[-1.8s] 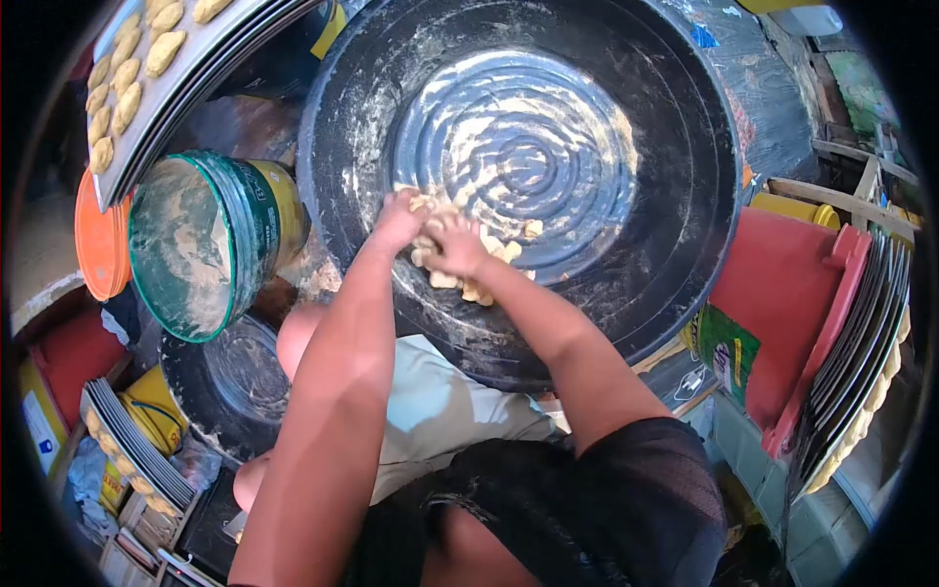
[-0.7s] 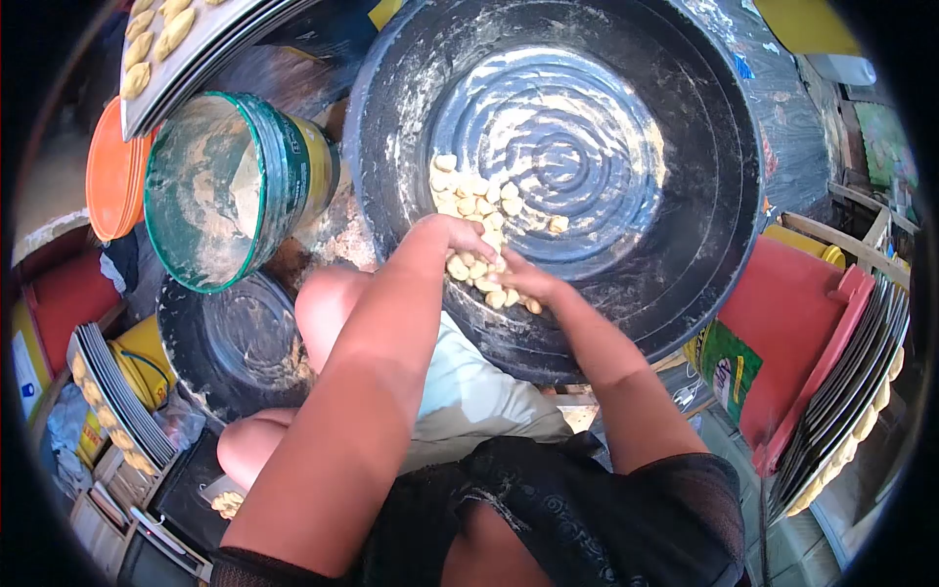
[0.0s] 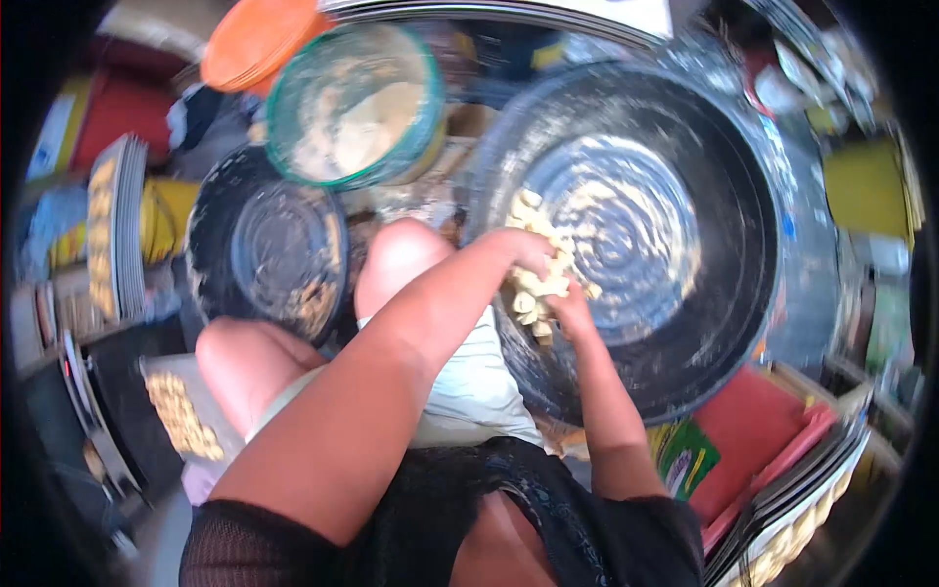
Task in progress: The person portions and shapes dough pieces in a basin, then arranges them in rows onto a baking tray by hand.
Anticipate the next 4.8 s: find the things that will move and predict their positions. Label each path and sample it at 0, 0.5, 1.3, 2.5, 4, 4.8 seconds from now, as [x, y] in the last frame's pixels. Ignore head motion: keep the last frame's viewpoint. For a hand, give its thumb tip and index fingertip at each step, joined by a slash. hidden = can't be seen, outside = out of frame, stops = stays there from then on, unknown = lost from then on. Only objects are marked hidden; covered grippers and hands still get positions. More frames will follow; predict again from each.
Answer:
handful of dough pieces: [546, 276] [242, 266] [269, 254] [269, 254] hidden hidden
handful of dough pieces: hidden hidden [527, 275] [543, 291] hidden hidden
handful of dough pieces: hidden hidden hidden hidden [526, 255] [567, 323]
left hand: [537, 284]/[550, 263] [209, 255]/[226, 230] [517, 230]/[516, 222] [377, 103]/[381, 103] [522, 243]/[521, 235] [499, 273]/[506, 257]
right hand: [543, 296]/[551, 273] [266, 298]/[247, 232] [522, 277]/[541, 259] [542, 304]/[550, 289] [514, 282]/[530, 254] [558, 334]/[555, 319]

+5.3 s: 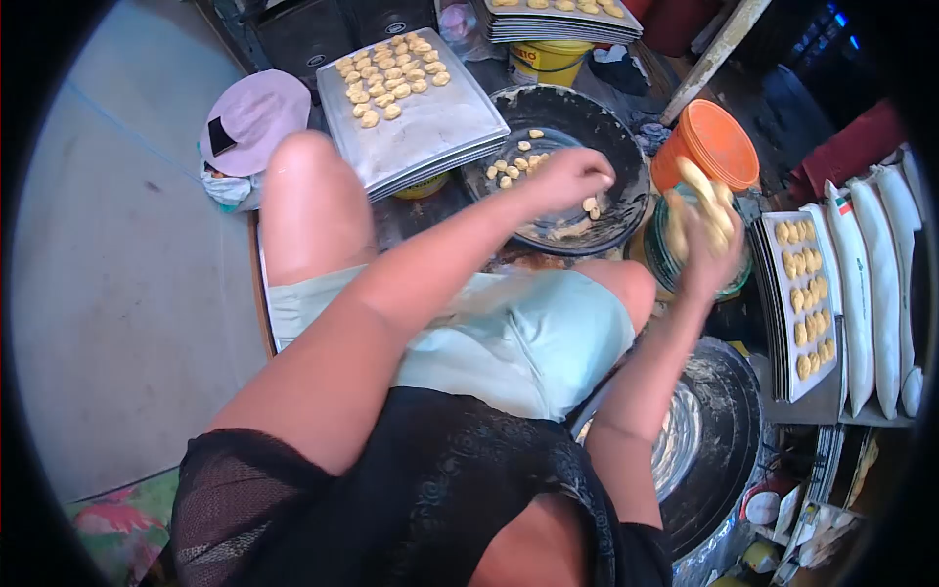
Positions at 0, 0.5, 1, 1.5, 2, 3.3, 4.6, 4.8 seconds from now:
handful of dough pieces: hidden hidden hidden [543, 99] [413, 122] hidden hidden hidden
left hand: [611, 185]/[609, 181] [402, 139]/[404, 136] [384, 120]/[393, 115] [374, 108]/[379, 102] [384, 133]/[393, 127] [404, 101]/[409, 93] [373, 114]/[371, 106] [373, 119]/[372, 113]
right hand: [689, 210]/[714, 200] [537, 154]/[546, 149] [507, 198]/[513, 194] [538, 101]/[538, 96] [420, 107]/[422, 98] [442, 85]/[441, 81] [393, 115]/[388, 104] [398, 114]/[394, 104]

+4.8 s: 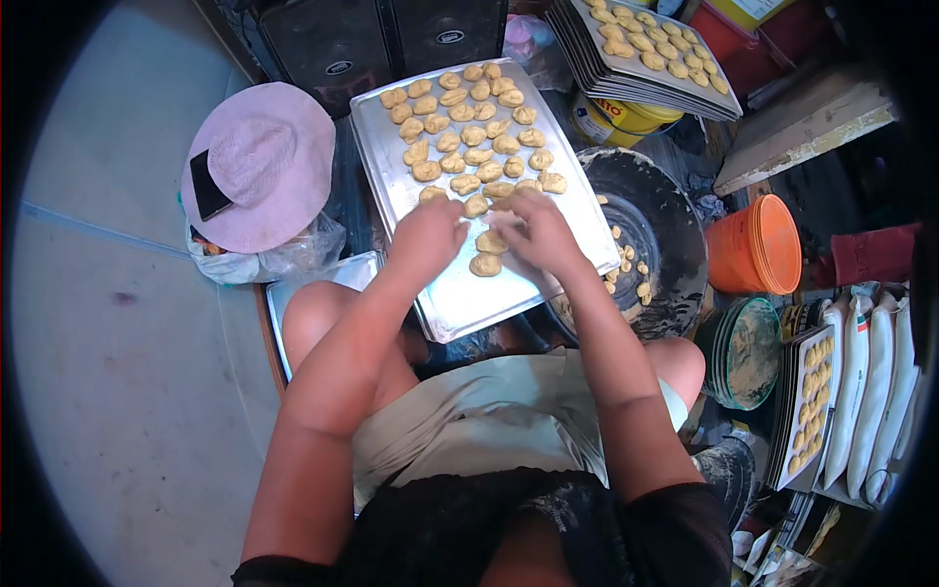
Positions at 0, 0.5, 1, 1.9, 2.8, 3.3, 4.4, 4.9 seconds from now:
handful of dough pieces: hidden hidden hidden [649, 258] [477, 274] [498, 290] [458, 276] [464, 259]
left hand: [463, 232]/[458, 217] [470, 243]/[467, 227] [514, 245]/[512, 224] [523, 260]/[511, 241] [479, 268]/[474, 251] [505, 301]/[499, 283] [452, 256]/[448, 235] [469, 263]/[464, 227]
right hand: [500, 231]/[494, 211] [535, 224]/[534, 212] [575, 275]/[588, 279] [646, 260]/[652, 237] [517, 283]/[507, 272] [552, 231]/[550, 216] [479, 294]/[474, 272] [505, 268]/[504, 245]

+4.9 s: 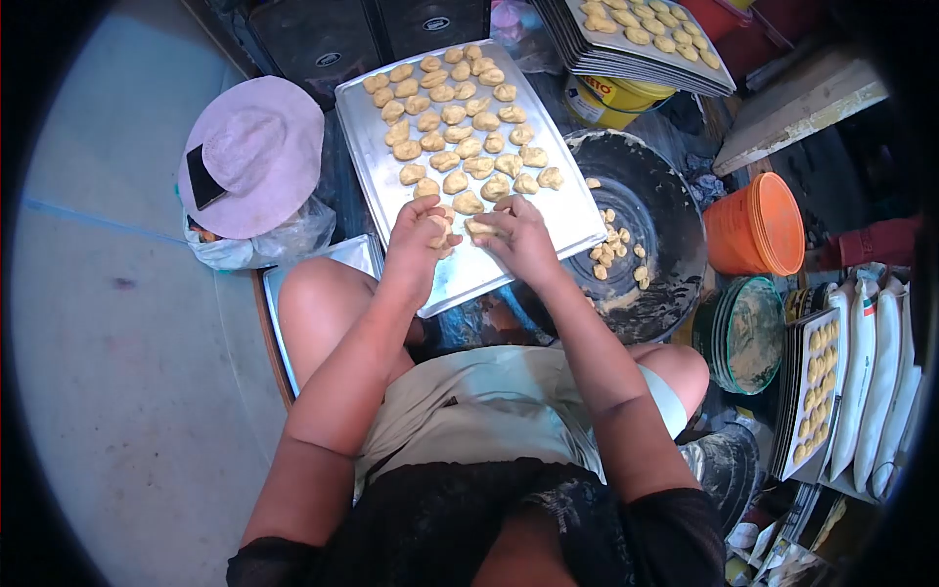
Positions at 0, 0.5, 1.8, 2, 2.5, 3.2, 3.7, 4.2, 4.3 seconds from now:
handful of dough pieces: [439, 230] [476, 222] hidden hidden hidden hidden hidden hidden hidden
yellow dough piece: hidden hidden [602, 206] [555, 200] stops
handful of dough pieces: hidden hidden hidden hidden hidden [641, 211] [431, 192] [404, 161] [402, 160]
left hand: [443, 234]/[439, 200] [487, 232]/[468, 188] [531, 225]/[544, 205] [536, 238]/[545, 211] [526, 246]/[530, 220] [407, 171]/[413, 162] [414, 162]/[431, 166] [386, 136]/[405, 137] [384, 135]/[402, 135]
right hand: [482, 240]/[482, 218] [521, 225]/[520, 196] [615, 206]/[617, 197] [573, 201]/[569, 192] [587, 292]/[591, 291] [636, 209]/[643, 201] [535, 186]/[535, 152] [532, 142]/[525, 123] [529, 125]/[524, 106]

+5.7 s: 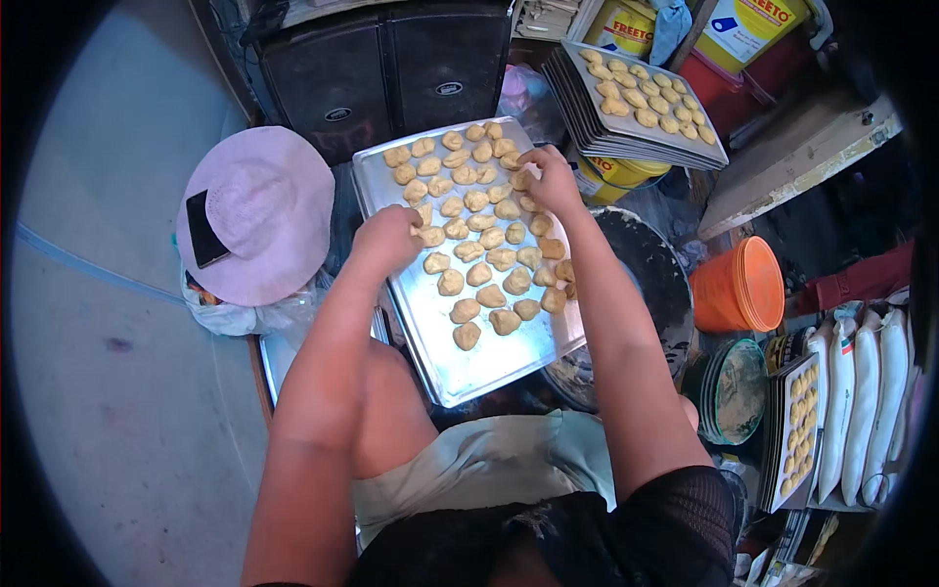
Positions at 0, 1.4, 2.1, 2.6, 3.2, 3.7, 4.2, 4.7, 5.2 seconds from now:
left hand: [417, 242]/[414, 228] [442, 199]/[443, 195] [450, 226]/[452, 224] [447, 243]/[442, 226] [465, 258]/[463, 243] [454, 239]/[450, 226] [447, 276]/[453, 273] [464, 267]/[467, 264] [452, 304]/[452, 294]
right hand: [525, 180]/[516, 168] [527, 179]/[524, 166] [521, 219]/[513, 206] [494, 215]/[485, 207] [523, 233]/[521, 224] [541, 216]/[545, 205] [556, 248]/[545, 231] [510, 259]/[501, 246] [511, 295]/[504, 281]

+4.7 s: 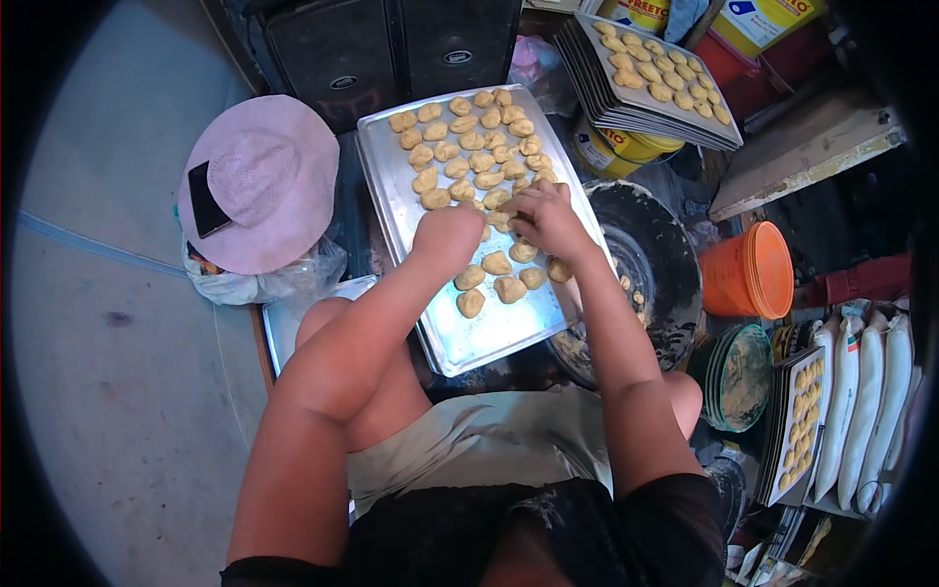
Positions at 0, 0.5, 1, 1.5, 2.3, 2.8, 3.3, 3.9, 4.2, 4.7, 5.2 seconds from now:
yellow dough piece: [509, 289] [509, 289] [509, 289] [509, 289] [509, 289] [466, 294] [483, 304] hidden hidden hidden hidden
yellow dough piece: [533, 276] [533, 276] [533, 276] [533, 276] [532, 278] [493, 285] [511, 295] hidden hidden hidden hidden
left hand: [469, 233]/[472, 230] [455, 270]/[456, 260] [455, 259]/[461, 241] [458, 300]/[473, 285] [461, 305]/[464, 302] [444, 295]/[460, 279] [494, 296]/[492, 274] [471, 326]/[468, 314] [521, 329]/[517, 291] [547, 315]/[547, 282] [547, 306]/[556, 284]
right hand: [517, 226]/[507, 212] [517, 262]/[510, 248] [554, 240]/[550, 233] [581, 237]/[582, 212] [546, 290]/[534, 273] [500, 299]/[496, 283] [505, 315]/[507, 283] [518, 333]/[513, 313] [541, 310]/[541, 293] [565, 294]/[569, 277] [597, 298]/[596, 292]

